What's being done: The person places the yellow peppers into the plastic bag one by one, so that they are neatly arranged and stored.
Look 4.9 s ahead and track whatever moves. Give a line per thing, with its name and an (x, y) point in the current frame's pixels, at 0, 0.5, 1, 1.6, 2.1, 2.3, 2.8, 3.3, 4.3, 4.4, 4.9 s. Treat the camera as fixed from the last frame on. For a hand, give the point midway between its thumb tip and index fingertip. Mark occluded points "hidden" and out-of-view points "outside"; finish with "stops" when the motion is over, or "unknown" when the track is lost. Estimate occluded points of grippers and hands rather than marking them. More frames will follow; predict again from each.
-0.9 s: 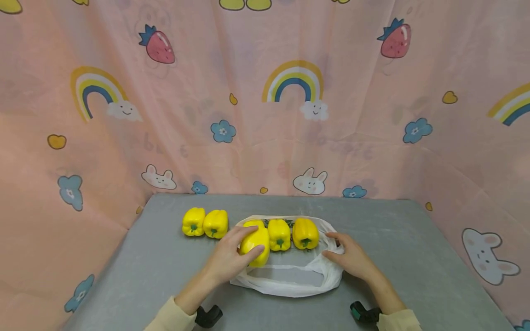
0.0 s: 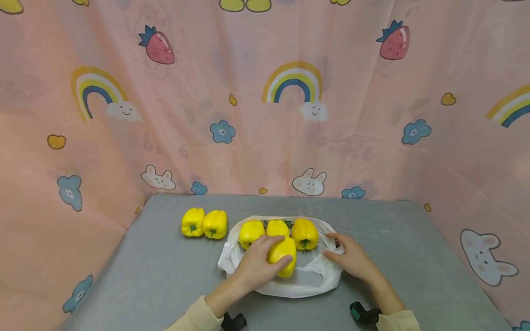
yellow bell pepper: (282, 257) (295, 263) (302, 267) (306, 267) stops
left hand: (296, 245) (308, 251) (314, 253) (316, 256) (311, 254) (306, 253) (292, 243) (272, 233) (232, 216) (229, 215) (224, 211)

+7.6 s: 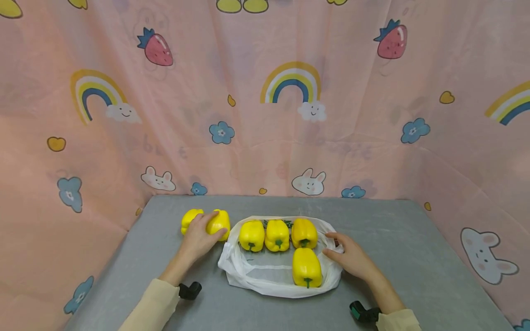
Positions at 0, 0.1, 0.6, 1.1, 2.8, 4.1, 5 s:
yellow bell pepper: (219, 225) (218, 224) (217, 219) (223, 218) (260, 242) (272, 266) (279, 266)
left hand: (230, 220) (229, 219) (229, 215) (236, 214) (274, 237) (286, 258) (286, 254)

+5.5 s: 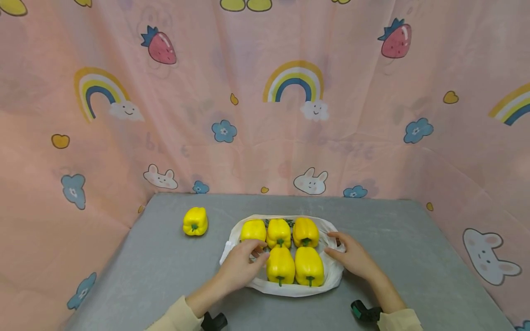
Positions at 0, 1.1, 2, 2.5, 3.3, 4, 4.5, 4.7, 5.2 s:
yellow bell pepper: (195, 222) (195, 222) (195, 222) (195, 222) (196, 221) (196, 223) (198, 224) (201, 224) (207, 223)
left hand: (276, 249) (237, 225) (212, 205) (207, 200) (206, 208) (206, 212) (209, 213) (211, 213) (219, 213)

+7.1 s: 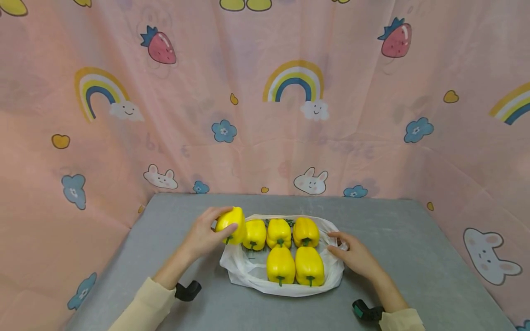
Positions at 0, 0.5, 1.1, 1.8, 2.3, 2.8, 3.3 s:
yellow bell pepper: (231, 225) (238, 234) (246, 249) (249, 260) (250, 262) stops
left hand: (243, 217) (251, 225) (259, 238) (263, 248) (264, 250) stops

